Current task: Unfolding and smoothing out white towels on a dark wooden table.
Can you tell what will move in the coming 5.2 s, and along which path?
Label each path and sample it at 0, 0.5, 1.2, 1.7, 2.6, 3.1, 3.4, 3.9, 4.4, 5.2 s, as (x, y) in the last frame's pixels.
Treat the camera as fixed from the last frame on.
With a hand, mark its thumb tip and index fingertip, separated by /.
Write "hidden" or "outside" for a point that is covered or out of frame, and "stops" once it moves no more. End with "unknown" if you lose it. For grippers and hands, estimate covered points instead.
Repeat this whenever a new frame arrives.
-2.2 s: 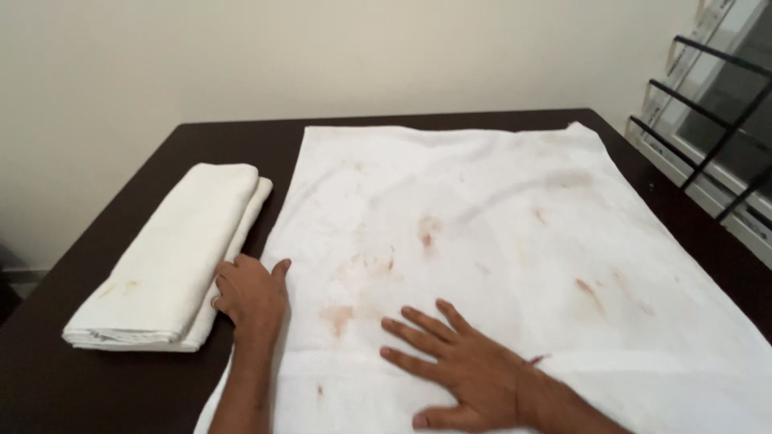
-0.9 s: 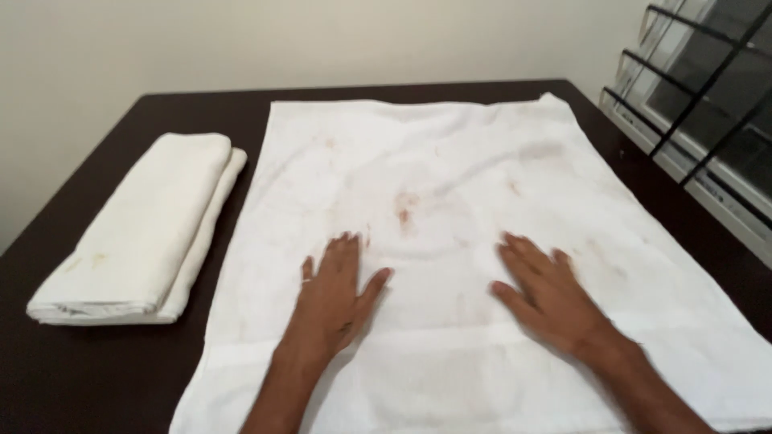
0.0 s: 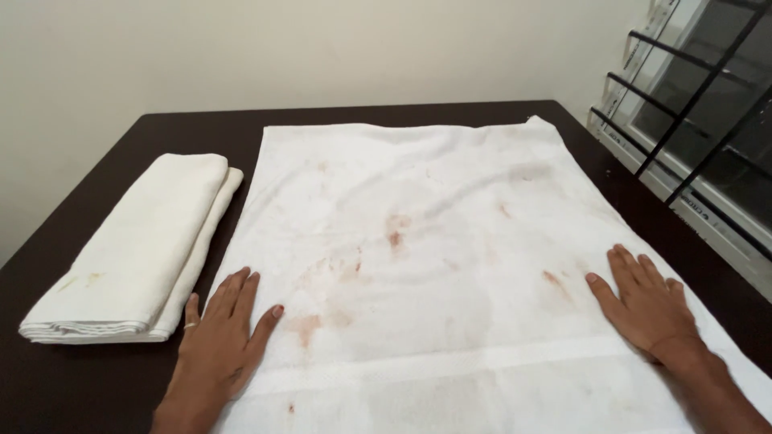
stained white towel: (422, 251) (416, 253) (408, 254) (406, 253) (418, 247) (411, 243) (418, 240) (426, 233) (424, 235) (423, 219)
left hand: (283, 313)/(251, 277) (342, 291)/(301, 252) (387, 260)/(369, 228) (284, 237)/(253, 213) (318, 208)/(292, 183) (384, 194)/(376, 170) (357, 176)/(338, 154) (315, 157)/(292, 146) (277, 135)/(263, 139) (293, 135)/(282, 120)
right hand: (591, 283)/(614, 253) (501, 270)/(512, 239) (401, 268)/(398, 237) (509, 215)/(526, 191) (516, 196)/(528, 175) (412, 191)/(411, 170) (464, 170)/(468, 151) (518, 131)/(529, 130) (546, 124)/(558, 130) (517, 118)/(526, 110)

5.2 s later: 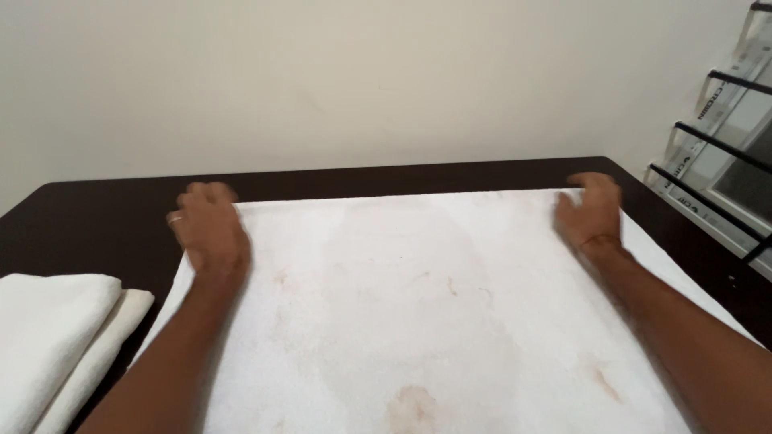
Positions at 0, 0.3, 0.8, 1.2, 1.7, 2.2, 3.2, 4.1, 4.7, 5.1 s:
stained white towel: (437, 404) (437, 410) (438, 424) (449, 418) outside stops
left hand: (240, 224)/(224, 202) (354, 237)/(332, 216) (311, 249)/(274, 216) (354, 270)/(313, 236) (240, 321)/(239, 284) (300, 424)/(253, 357) outside/(236, 409) outside outside outside
right hand: (560, 198)/(571, 186) (459, 233)/(470, 219) (548, 231)/(570, 207) (491, 269)/(507, 233) (599, 299)/(609, 267) (630, 371)/(632, 324) outside/(648, 372) outside outside outside

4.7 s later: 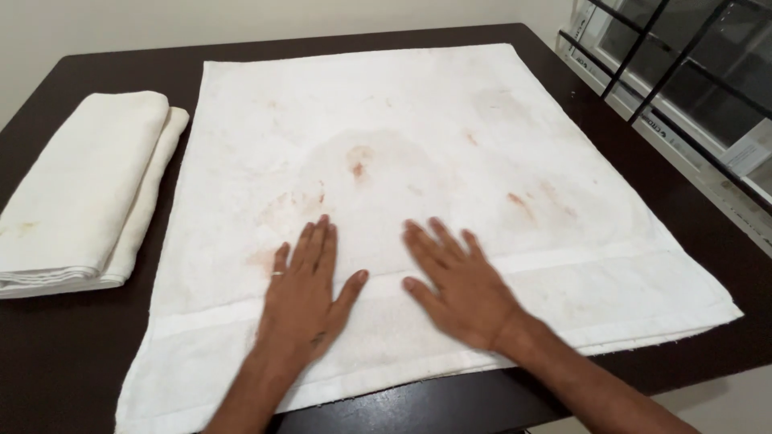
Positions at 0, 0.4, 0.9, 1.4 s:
left hand: (362, 272)/(325, 224) (311, 285)/(272, 245) (323, 295)/(287, 239) (263, 297)/(227, 257)
right hand: (410, 281)/(414, 228) (461, 271)/(480, 222) (457, 283)/(460, 227) (605, 247)/(615, 215)

